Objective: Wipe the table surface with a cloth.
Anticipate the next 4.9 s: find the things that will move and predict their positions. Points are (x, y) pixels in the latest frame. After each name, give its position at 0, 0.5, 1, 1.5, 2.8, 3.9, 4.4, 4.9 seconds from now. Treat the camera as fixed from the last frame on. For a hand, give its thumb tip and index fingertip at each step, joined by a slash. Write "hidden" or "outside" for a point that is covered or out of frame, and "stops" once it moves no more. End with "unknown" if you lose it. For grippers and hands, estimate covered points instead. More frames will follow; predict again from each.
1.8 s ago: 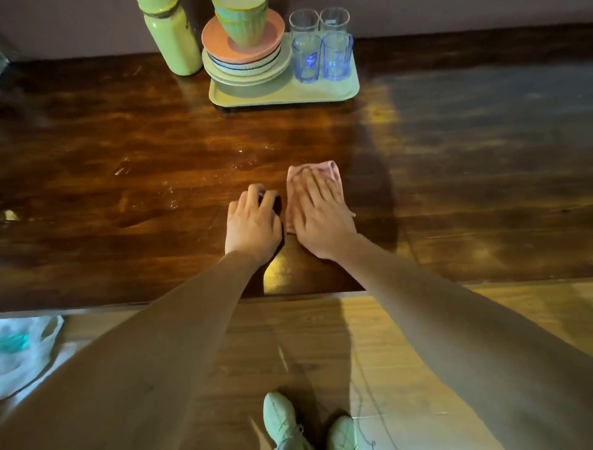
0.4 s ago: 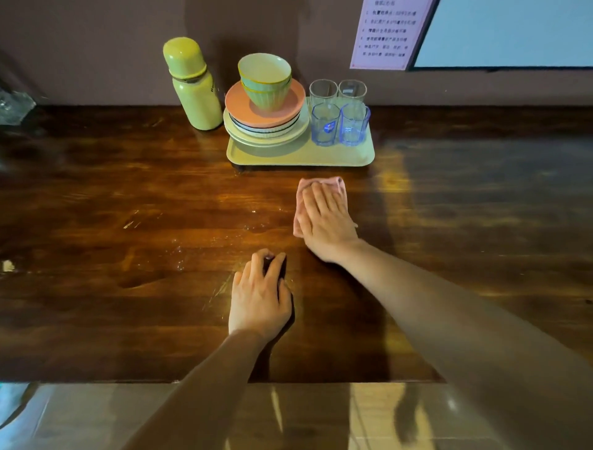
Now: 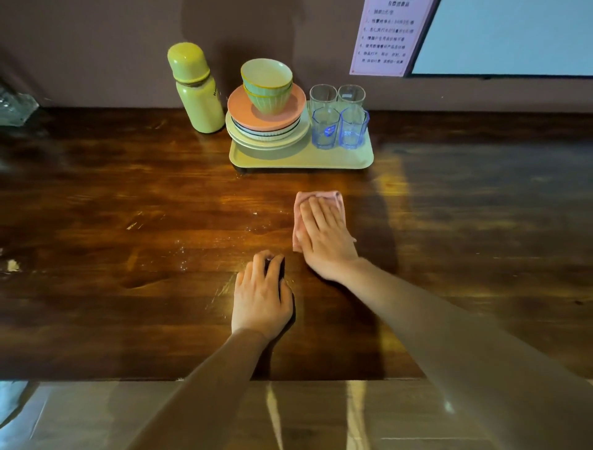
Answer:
pink cloth: (320, 220) (308, 195) (305, 207) (309, 254) (305, 311) (305, 279) (304, 288) (293, 344)
left hand: (281, 283)/(278, 261) (281, 281)/(276, 264) (271, 282)/(272, 272) (275, 284)/(276, 279) (252, 307)/(254, 290) (242, 320)/(248, 296) (241, 317)/(242, 298) (234, 312)/(234, 293)
right hand: (304, 229)/(307, 205) (293, 201)/(298, 183) (290, 212)/(293, 189) (289, 269)/(292, 234) (284, 327)/(287, 288) (286, 289)/(294, 257) (286, 299)/(292, 263) (268, 364)/(275, 316)

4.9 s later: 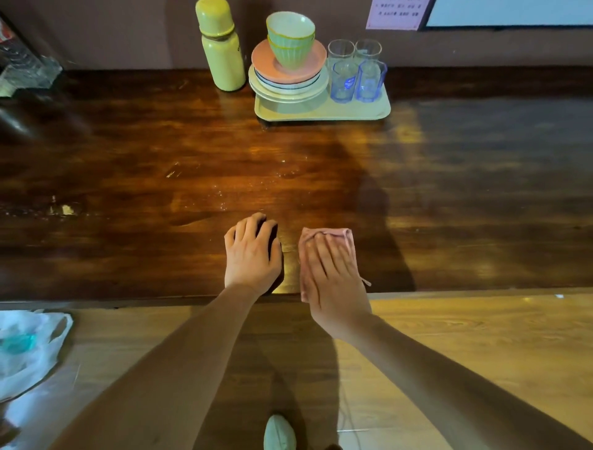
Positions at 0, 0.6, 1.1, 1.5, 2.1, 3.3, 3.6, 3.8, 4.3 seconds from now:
pink cloth: (329, 263) (323, 262) (320, 210) (322, 231) (316, 206) (305, 138) (305, 166) (303, 151) (302, 179)
left hand: (274, 239)/(272, 226) (274, 237)/(274, 223) (274, 222)/(275, 204) (277, 211)/(273, 199) (275, 206)/(273, 186) (275, 207)/(273, 186) stops
right hand: (308, 280)/(312, 242) (304, 281)/(306, 242) (304, 222)/(307, 194) (303, 245)/(304, 214) (297, 220)/(302, 192) (291, 140)/(294, 125) (291, 176)/(294, 155) (288, 158)/(291, 140) (287, 191)/(287, 168)

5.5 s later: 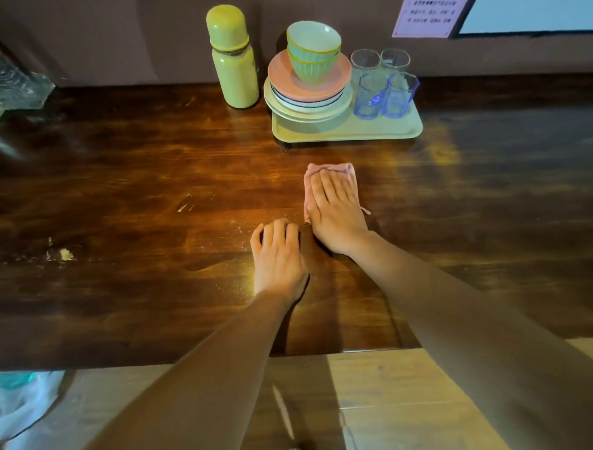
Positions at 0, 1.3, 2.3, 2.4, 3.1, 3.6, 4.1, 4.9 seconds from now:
pink cloth: (332, 192) (339, 252) (331, 306) (331, 317) (327, 300) (316, 224) (315, 220) (307, 188)
left hand: (293, 252)/(295, 238) (275, 287)/(277, 280) (272, 282)/(274, 271) (270, 282)/(272, 270) (269, 281)/(270, 264) (270, 281)/(267, 258) (270, 283)/(267, 257) (270, 271)/(268, 258)
right hand: (316, 207)/(319, 179) (324, 265)/(326, 230) (305, 328)/(311, 286) (305, 342)/(310, 297) (304, 323)/(305, 281) (295, 237)/(304, 205) (294, 238)/(299, 204) (288, 200)/(298, 169)

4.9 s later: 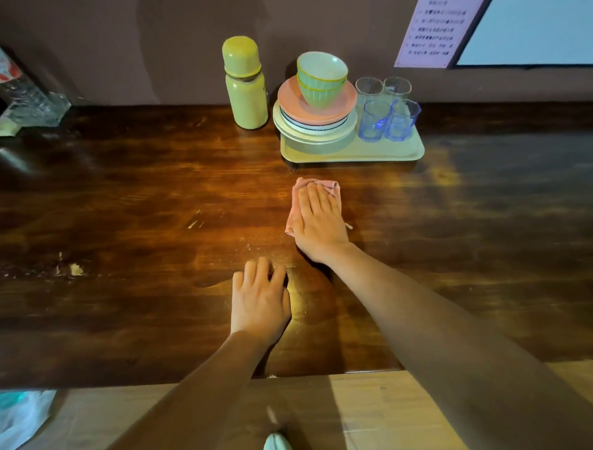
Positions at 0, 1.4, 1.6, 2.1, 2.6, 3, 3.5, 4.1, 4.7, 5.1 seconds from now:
pink cloth: (314, 207) (303, 186) (305, 199) (300, 184) (303, 235) (301, 219) (301, 233) (305, 298) (312, 339) (304, 285)
left hand: (279, 289)/(276, 276) (268, 187)/(267, 173) (268, 185)/(269, 171) (263, 181)/(266, 167) (261, 206)/(267, 173) (259, 203)/(267, 174) (269, 245)/(263, 240) (250, 335)/(248, 309) (251, 323)/(250, 297) (250, 322)/(249, 296)
right hand: (296, 219)/(305, 189) (287, 188)/(290, 169) (287, 211)/(292, 184) (285, 194)/(287, 171) (286, 242)/(289, 217) (283, 229)/(288, 200) (279, 247)/(286, 211) (285, 312)/(288, 274) (289, 357)/(293, 312) (284, 299)/(289, 262)

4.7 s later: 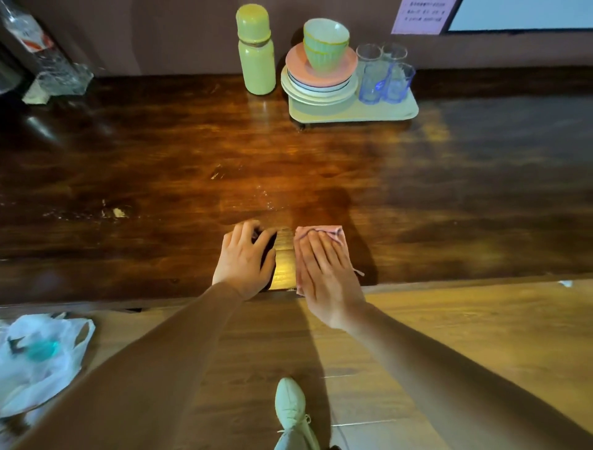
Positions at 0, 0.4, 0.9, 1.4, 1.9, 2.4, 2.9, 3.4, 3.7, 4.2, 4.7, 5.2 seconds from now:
pink cloth: (322, 259) (314, 219) (303, 226) (305, 255) (300, 221) (293, 194) (294, 209) (293, 199) (289, 165) (285, 165) (279, 144) (271, 112)
left hand: (271, 249)/(269, 231) (271, 248)/(268, 229) (265, 246)/(266, 228) (262, 240)/(259, 224) (262, 242)/(258, 224) (261, 242)/(256, 222) (256, 225)/(254, 217) (255, 219)/(255, 219) (245, 164)/(243, 149) (252, 138)/(253, 128) (256, 131)/(253, 126) (248, 121)/(250, 113)
right hand: (304, 273)/(306, 239) (298, 230)/(301, 201) (287, 236)/(289, 208) (286, 271)/(287, 237) (284, 233)/(286, 204) (277, 206)/(281, 176) (276, 220)/(280, 192) (278, 209)/(279, 182) (272, 179)/(274, 146) (269, 184)/(272, 146) (263, 162)/(266, 124) (258, 115)/(264, 94)

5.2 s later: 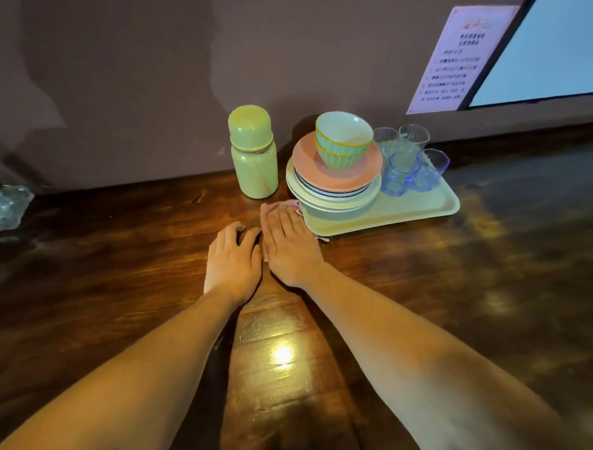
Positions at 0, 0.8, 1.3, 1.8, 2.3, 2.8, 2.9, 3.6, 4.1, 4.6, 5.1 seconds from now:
pink cloth: (284, 229) (282, 215) (277, 209) (299, 272) (303, 291) (305, 296) (310, 316) (324, 384) (334, 423) outside outside
left hand: (254, 244)/(255, 231) (252, 242)/(251, 225) (250, 242)/(249, 225) (257, 253)/(252, 231) (263, 259)/(250, 236) (274, 323)/(265, 299) (278, 351)/(273, 326) (269, 449)/(263, 410) outside/(259, 410) (254, 440)/(254, 405) (251, 429)/(248, 379)
right hand: (268, 237)/(272, 206) (264, 228)/(277, 198) (265, 219)/(279, 192) (279, 297)/(282, 250) (286, 316)/(290, 271) (286, 317)/(291, 278) (290, 340)/(295, 296) (303, 413)/(304, 359) outside/(310, 388) outside outside/(286, 428)

